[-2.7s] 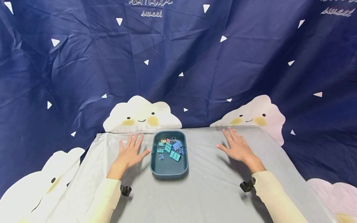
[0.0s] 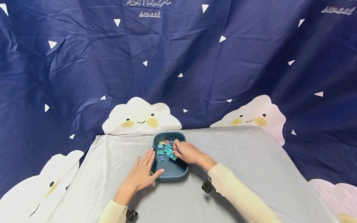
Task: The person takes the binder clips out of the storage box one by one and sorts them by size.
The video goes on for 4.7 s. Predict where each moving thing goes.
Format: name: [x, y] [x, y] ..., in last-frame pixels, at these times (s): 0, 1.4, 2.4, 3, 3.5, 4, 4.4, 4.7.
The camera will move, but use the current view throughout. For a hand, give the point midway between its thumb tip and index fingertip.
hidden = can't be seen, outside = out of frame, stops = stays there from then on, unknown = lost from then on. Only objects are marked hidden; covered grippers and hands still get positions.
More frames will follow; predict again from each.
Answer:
large teal binder clip: [173, 156] [177, 147] [187, 143] [195, 139] [198, 138] [200, 138] [202, 140] [202, 141]
right hand: [178, 151] [181, 148] [191, 142] [201, 136] [205, 134] [207, 135] [209, 138] [210, 139]

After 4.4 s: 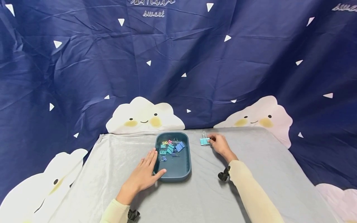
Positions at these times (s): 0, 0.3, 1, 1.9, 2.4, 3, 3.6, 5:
right hand: [212, 138] [213, 140] [213, 139] [213, 136] [201, 134] [180, 134] [171, 141] [169, 147]

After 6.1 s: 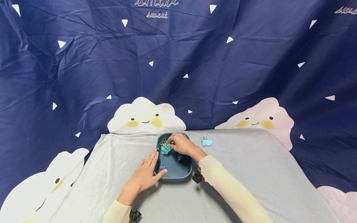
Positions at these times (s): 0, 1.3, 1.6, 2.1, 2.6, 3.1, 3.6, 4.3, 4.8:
large teal binder clip: [166, 149] [174, 147] [176, 146] [180, 145] [185, 143] [190, 142] [199, 141] [206, 141] [211, 141]
right hand: [172, 144] [180, 142] [182, 141] [187, 139] [192, 139] [198, 138] [206, 137] [214, 138] [220, 138]

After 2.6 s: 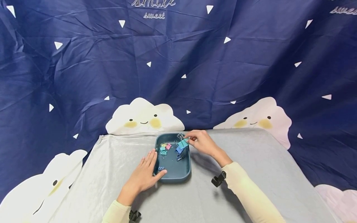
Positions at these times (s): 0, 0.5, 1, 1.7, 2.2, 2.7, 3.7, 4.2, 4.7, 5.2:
large teal binder clip: [183, 144] [189, 142] [197, 141] [205, 141] [210, 141] [216, 139] [221, 139] stops
right hand: [190, 139] [196, 138] [204, 137] [213, 138] [218, 137] [224, 136] [229, 136] [228, 138] stops

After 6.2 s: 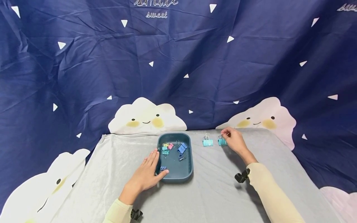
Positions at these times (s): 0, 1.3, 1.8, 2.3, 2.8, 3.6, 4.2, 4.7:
right hand: [226, 134] [185, 136] [180, 141] [185, 150] [186, 147] [185, 141] [185, 141] [188, 138]

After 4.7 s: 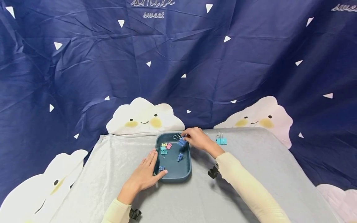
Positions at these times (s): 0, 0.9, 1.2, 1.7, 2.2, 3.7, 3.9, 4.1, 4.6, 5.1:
large blue binder clip: [182, 142] [191, 137] [196, 136] [203, 136] [212, 136] [231, 138] [232, 137] [234, 137] [234, 138] [236, 141]
right hand: [186, 137] [196, 133] [201, 132] [209, 132] [219, 132] [238, 134] [240, 134] [241, 134] [242, 134] [243, 136]

